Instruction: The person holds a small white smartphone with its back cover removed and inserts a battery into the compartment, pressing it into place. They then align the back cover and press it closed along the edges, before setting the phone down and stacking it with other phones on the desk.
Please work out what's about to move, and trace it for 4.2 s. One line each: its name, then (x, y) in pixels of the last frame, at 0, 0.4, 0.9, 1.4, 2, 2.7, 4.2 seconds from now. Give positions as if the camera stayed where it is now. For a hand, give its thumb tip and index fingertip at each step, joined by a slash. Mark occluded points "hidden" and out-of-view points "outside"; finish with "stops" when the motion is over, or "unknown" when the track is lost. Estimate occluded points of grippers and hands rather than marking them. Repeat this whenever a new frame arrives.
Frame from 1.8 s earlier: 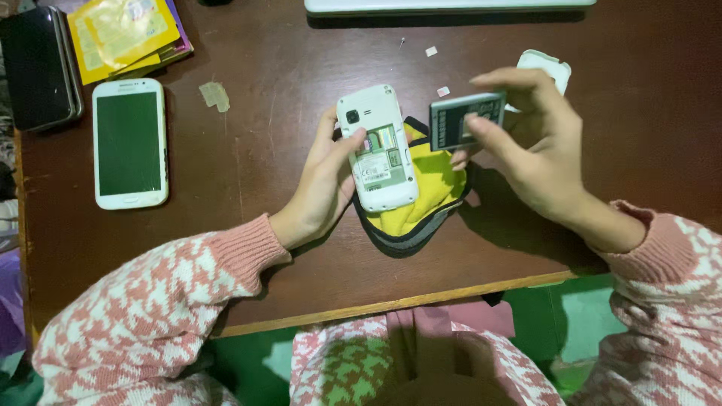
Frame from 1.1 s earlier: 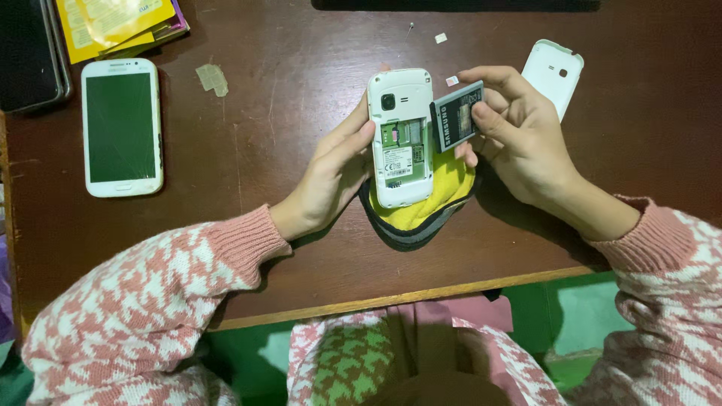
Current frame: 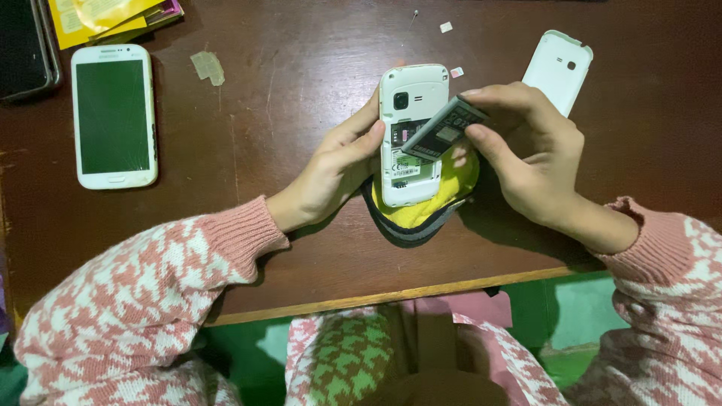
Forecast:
black and silver Samsung battery: (443, 129) (467, 147) (485, 119) (462, 127) (441, 128) (437, 135) (435, 136)
right hand: (473, 128)/(474, 105) (493, 166)/(495, 165) (502, 138)/(522, 153) (495, 141)/(484, 134) (463, 142)/(468, 139) (463, 152)/(465, 147) (461, 163)/(463, 155)

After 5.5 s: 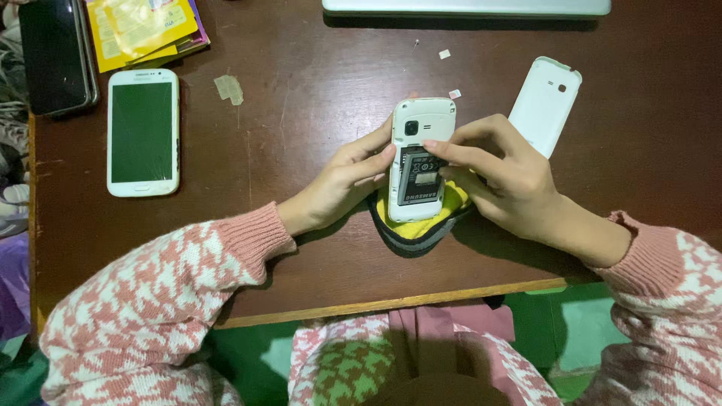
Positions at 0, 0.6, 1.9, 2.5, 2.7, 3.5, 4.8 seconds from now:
small white smartphone with open back: (420, 159) (413, 165) (429, 181) (426, 179) (421, 173) (428, 181) (431, 162)
black and silver Samsung battery: (422, 175) (409, 181) (420, 199) (418, 196) (416, 191) (421, 197) (440, 172)
left hand: (393, 147)/(409, 105) (407, 178)/(413, 113) (418, 202)/(409, 167) (416, 197)/(406, 163) (413, 193)/(404, 153) (414, 206)/(397, 180) (408, 173)/(417, 162)
right hand: (445, 173)/(428, 146) (426, 193)/(414, 158) (436, 190)/(435, 162) (431, 183)/(435, 160) (427, 181)/(430, 152) (438, 195)/(436, 161) (426, 202)/(448, 139)

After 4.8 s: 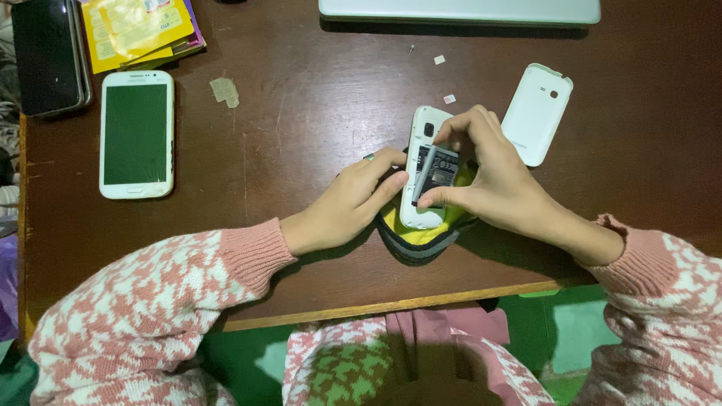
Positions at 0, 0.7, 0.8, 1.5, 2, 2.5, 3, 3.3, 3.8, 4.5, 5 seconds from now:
black and silver Samsung battery: (435, 177) (485, 106) (477, 104) (464, 76) (464, 76) (463, 87) (438, 78) (406, 90) (408, 85) (402, 89) (390, 87)
left hand: (404, 178)/(413, 167) (428, 150)/(427, 82) (445, 123)/(448, 79) (395, 70)/(430, 59) (399, 72)/(432, 60) (411, 60)/(443, 46) (403, 94)/(397, 77) (380, 98)/(373, 86) (382, 92)/(375, 77) (383, 97)/(383, 74) (380, 94)/(381, 76)
right hand: (421, 207)/(444, 144) (485, 115)/(502, 89) (477, 101)/(494, 79) (477, 64)/(474, 55) (463, 72)/(473, 47) (442, 81)/(459, 40) (445, 87)/(449, 62) (425, 99)/(419, 79) (417, 96)/(418, 73) (410, 94)/(408, 72) (513, 110)/(533, 34)

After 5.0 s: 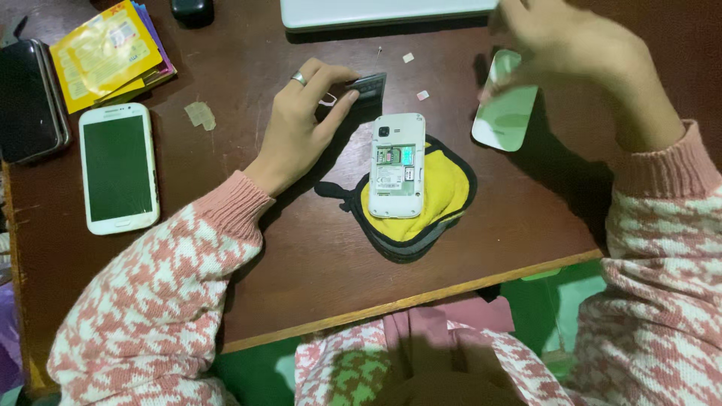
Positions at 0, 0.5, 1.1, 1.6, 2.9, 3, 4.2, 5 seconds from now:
white phone back cover: (505, 100) (498, 33) (435, 41) (398, 37) (371, 58) (370, 68) (370, 67) (493, 28)
left hand: (352, 98)/(350, 80) (353, 89)/(353, 73) (354, 88)/(354, 71) (354, 91)/(360, 67) (354, 105)/(362, 74) (348, 102)/(362, 75) (348, 98)/(361, 76) (355, 100)/(356, 72)
right hand: (487, 98)/(496, 22) (517, 56)/(524, 8) (493, 59)/(487, 21) (444, 33)/(444, 13) (398, 47)/(397, 24) (392, 55)/(389, 33) (391, 50)/(386, 28) (519, 9)/outside

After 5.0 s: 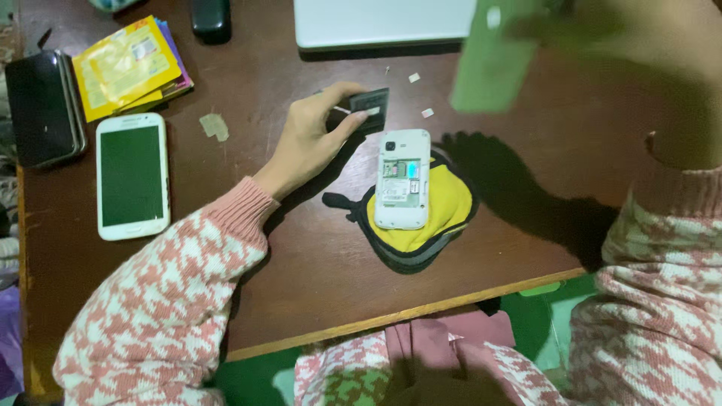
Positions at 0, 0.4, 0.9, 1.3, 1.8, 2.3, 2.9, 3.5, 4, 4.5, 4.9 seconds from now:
black and silver Samsung battery: (365, 109) (360, 110) (383, 119) (421, 134) (407, 178) (411, 176) (407, 181) (438, 128) (425, 134) (420, 140) (417, 143)
white phone back cover: (494, 54) (534, 111) stops
left hand: (362, 117)/(364, 91) (358, 114)/(358, 94) (370, 125)/(354, 89) (387, 208)/(384, 157) (389, 194)/(388, 174) (389, 199)/(386, 182) (376, 190)/(381, 170) (390, 193)/(376, 149) (414, 237)/(379, 134) (408, 232)/(367, 127) (408, 229)/(372, 143)
right hand: (517, 38)/(519, 6) (487, 76)/(489, 49) (390, 130)/(381, 94) (434, 142)/(438, 116) (426, 184)/(436, 165) (427, 183)/(445, 167) (421, 186)/(420, 154) (452, 132)/(451, 104) (439, 136)/(436, 97) (436, 136)/(427, 105) (433, 138)/(425, 109)

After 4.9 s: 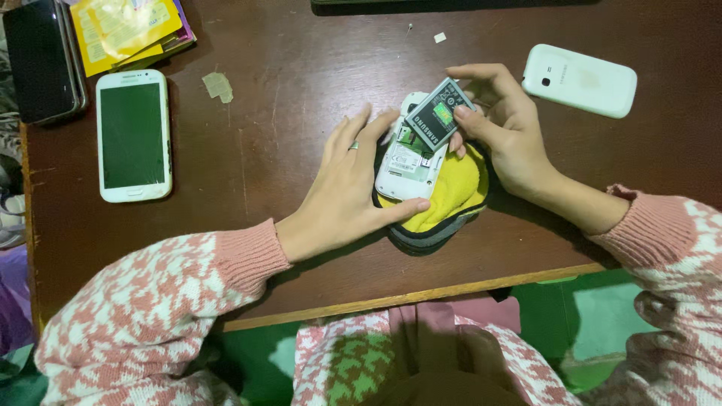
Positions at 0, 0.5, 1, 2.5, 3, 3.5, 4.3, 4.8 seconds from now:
black and silver Samsung battery: (440, 114) (440, 117) (437, 125) (423, 142) (420, 144) (419, 147) (410, 150) (409, 150)
left hand: (423, 208)/(390, 113) (405, 203)/(393, 112) (413, 200)/(392, 101) (414, 200)/(398, 107) (415, 200)/(398, 103) (410, 196)/(402, 103) (411, 192)/(404, 105) (412, 196)/(407, 109)
right hand: (458, 109)/(452, 76) (461, 112)/(456, 76) (459, 122)/(446, 83) (439, 137)/(430, 104) (437, 137)/(429, 105) (428, 144)/(434, 104) (424, 161)/(449, 84) (421, 177)/(439, 80)

